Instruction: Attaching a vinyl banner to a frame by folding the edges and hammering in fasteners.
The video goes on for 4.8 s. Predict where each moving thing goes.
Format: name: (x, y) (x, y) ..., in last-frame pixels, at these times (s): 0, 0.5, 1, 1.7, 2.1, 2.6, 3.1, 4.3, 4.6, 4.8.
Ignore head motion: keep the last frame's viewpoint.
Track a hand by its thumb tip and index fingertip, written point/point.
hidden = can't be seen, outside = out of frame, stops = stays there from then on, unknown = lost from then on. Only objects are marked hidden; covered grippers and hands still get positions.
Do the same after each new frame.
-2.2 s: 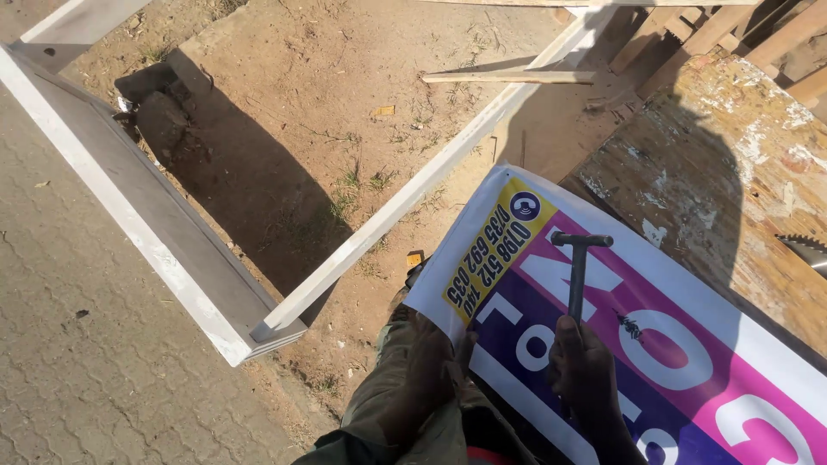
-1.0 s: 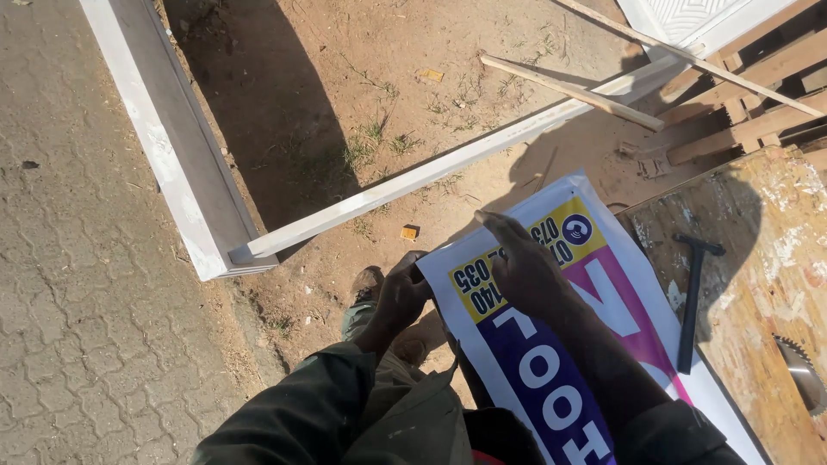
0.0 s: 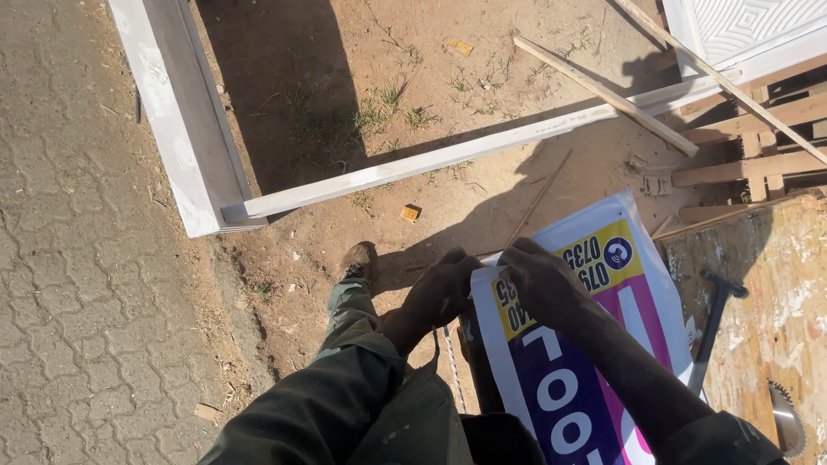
printed vinyl banner on frame: (594, 368) (595, 387) (593, 382) (589, 378) (594, 385) (588, 371) (589, 378) (627, 412) (645, 429) outside
left hand: (482, 277)/(484, 275) (487, 273)/(483, 267) (481, 274)/(483, 262) (485, 276)/(472, 284) (476, 266)/(475, 273) (476, 263)/(480, 272) (478, 267)/(471, 278) (470, 265)/(468, 276) (481, 277)/(482, 276) (493, 274)/(499, 278)
right hand: (504, 273)/(500, 273) (498, 268)/(491, 267) (497, 271)/(500, 278) (481, 261)/(489, 265) (477, 258)/(490, 266) (476, 258)/(482, 255) (478, 257)/(483, 257) (479, 273)/(487, 275) (479, 276)/(492, 269) (484, 285)/(501, 273)

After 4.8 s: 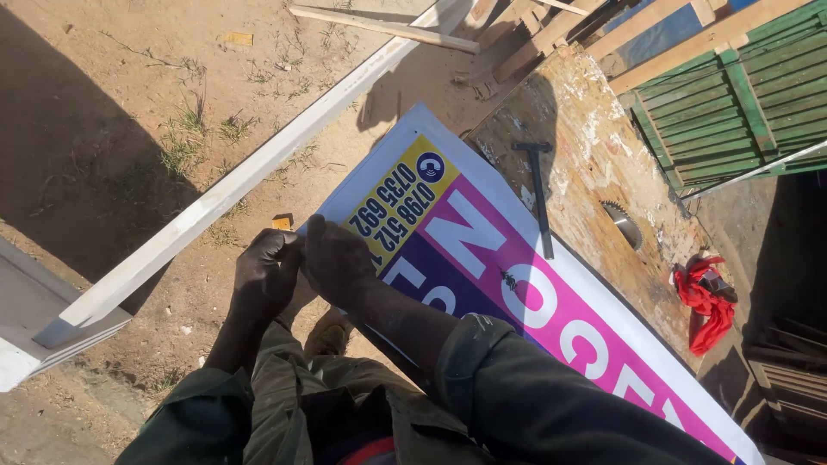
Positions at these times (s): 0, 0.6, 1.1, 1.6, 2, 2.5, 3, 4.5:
dark metal hammer: (539, 191) (539, 191) (539, 191) (539, 191) (539, 191) (539, 191) (539, 191) (399, 292)
printed vinyl banner on frame: (549, 316) (559, 340) (538, 329) (472, 303) (461, 293) (467, 291) (474, 296) (516, 322)
left hand: (300, 245)/(308, 245) (310, 247)/(310, 251) (304, 251)/(305, 251) (288, 250)/(292, 256) (286, 248)/(286, 247) (299, 246)/(297, 246) (305, 250)/(304, 246) (307, 256)/(305, 264)
right hand: (306, 258)/(315, 239) (495, 278)/(491, 272) (501, 265)/(499, 273) (325, 245)/(318, 242) (302, 239)/(303, 227) (298, 240)/(295, 224) (306, 243)/(297, 220) (411, 332)/(409, 361)

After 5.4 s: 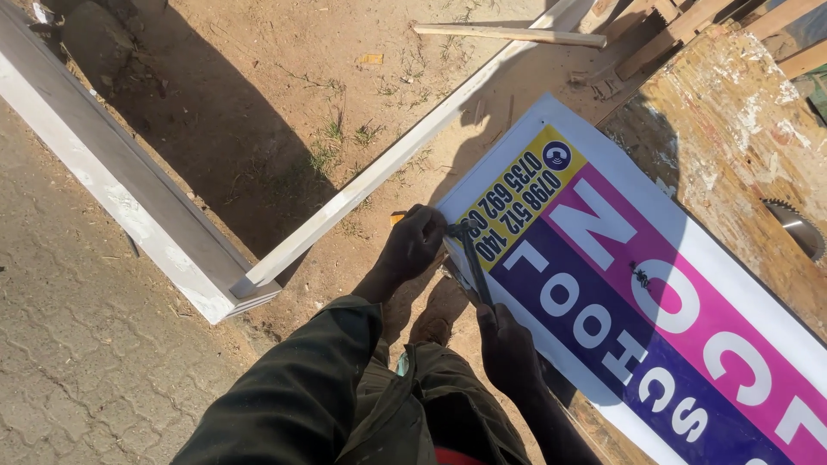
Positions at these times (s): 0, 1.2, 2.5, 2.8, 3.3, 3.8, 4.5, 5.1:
dark metal hammer: (477, 274) (477, 280) (754, 253) (748, 255) stops
printed vinyl banner on frame: (659, 323) (679, 337) (709, 396) (696, 399) stops
bunch of small dark nails: (641, 276) (641, 276) (641, 276) (641, 276) (634, 278) (627, 279) (667, 284) hidden
left hand: (439, 222)/(438, 226) (438, 223)/(441, 224) (662, 296)/(694, 271) (646, 290)/(662, 282) (673, 274)/(660, 277) (673, 267)/(667, 274) (704, 285)/(711, 280) (630, 280)/(639, 272)
right hand: (482, 305)/(485, 327) (488, 310)/(486, 324) outside (732, 316)/(721, 309) (681, 287)/(682, 278) (655, 281)/(649, 279) (695, 284)/(680, 291) (653, 280)/(649, 290)

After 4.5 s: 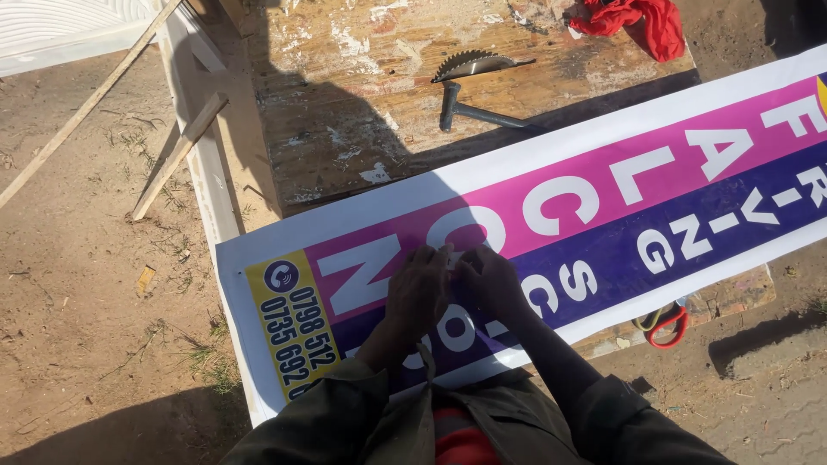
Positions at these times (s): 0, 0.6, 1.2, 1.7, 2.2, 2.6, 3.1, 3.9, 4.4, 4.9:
printed vinyl banner on frame: (575, 235) (575, 235) (575, 235) (575, 235) (575, 235) (575, 235) (575, 235) (575, 235) (575, 235) (597, 220)
left hand: (449, 275)/(452, 257) (432, 282)/(429, 270) (466, 285)/(460, 287) (427, 282)/(416, 274) (425, 284)/(425, 269) (432, 282)/(431, 268) (442, 288)/(442, 292) (425, 285)/(421, 266) (479, 286)/(476, 287) (468, 206)/(452, 183)
right hand: (450, 267)/(457, 265) (440, 269)/(451, 267) (479, 282)/(463, 273) (445, 277)/(456, 287) (459, 269)/(462, 269) (435, 269)/(450, 277) (462, 287)/(447, 287) (438, 270)/(447, 274) (473, 279)/(475, 289) (534, 334)/(520, 330)

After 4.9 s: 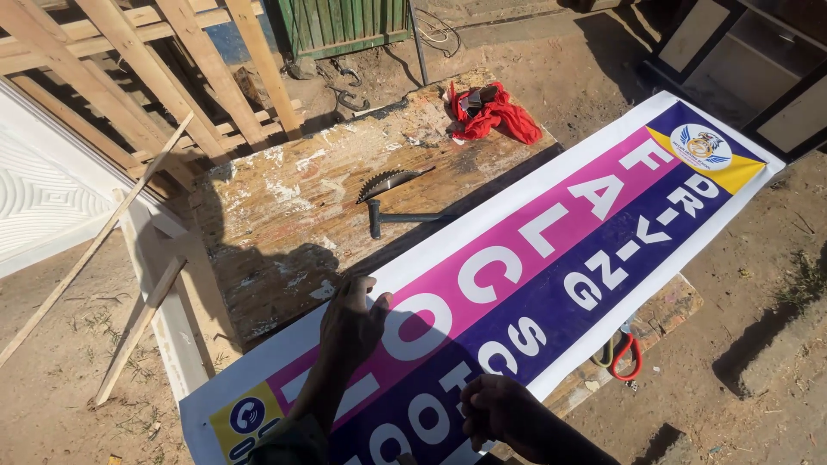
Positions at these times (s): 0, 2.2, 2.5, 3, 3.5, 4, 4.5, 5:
printed vinyl banner on frame: (530, 278) hidden (570, 325) (501, 366) (472, 352) (451, 376) (432, 386) (434, 382)
red-handled scissors: (623, 347) (815, 347) (586, 151) (456, 228) stops
right hand: (475, 400)/(463, 401) (800, 356)/(798, 377) (617, 153)/(596, 138) (485, 232)/(491, 231) (540, 323)/(527, 313) (476, 365)/(457, 336) (457, 347)/(457, 350) (465, 372)/(480, 365)

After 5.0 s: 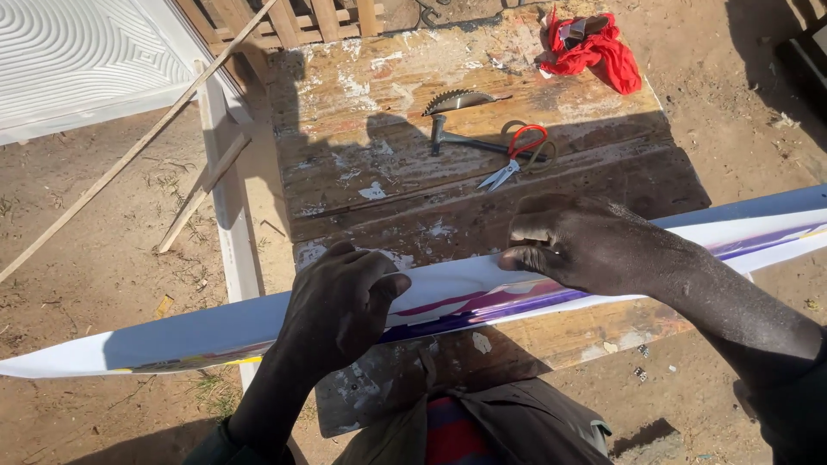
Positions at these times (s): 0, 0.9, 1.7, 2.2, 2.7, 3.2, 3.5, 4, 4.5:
printed vinyl banner on frame: (459, 291) (513, 284) (496, 290) (501, 293) (499, 296) (501, 289) (501, 294) (503, 298) (508, 300)
left hand: (406, 276)/(373, 300) (471, 260)/(452, 272) (471, 279)/(469, 266) (492, 306)/(482, 278) (487, 314)/(478, 294) (487, 293)/(468, 296) (488, 289)/(465, 281) (496, 285)/(462, 286) (492, 285)/(458, 289)
right hand: (504, 263)/(519, 264) (630, 253)/(631, 250) (525, 254)/(537, 253) (516, 306)/(527, 275) (509, 311)/(529, 290) (525, 277)/(535, 289) (518, 274)/(533, 279) (516, 272)/(522, 276) (529, 273)/(528, 278)

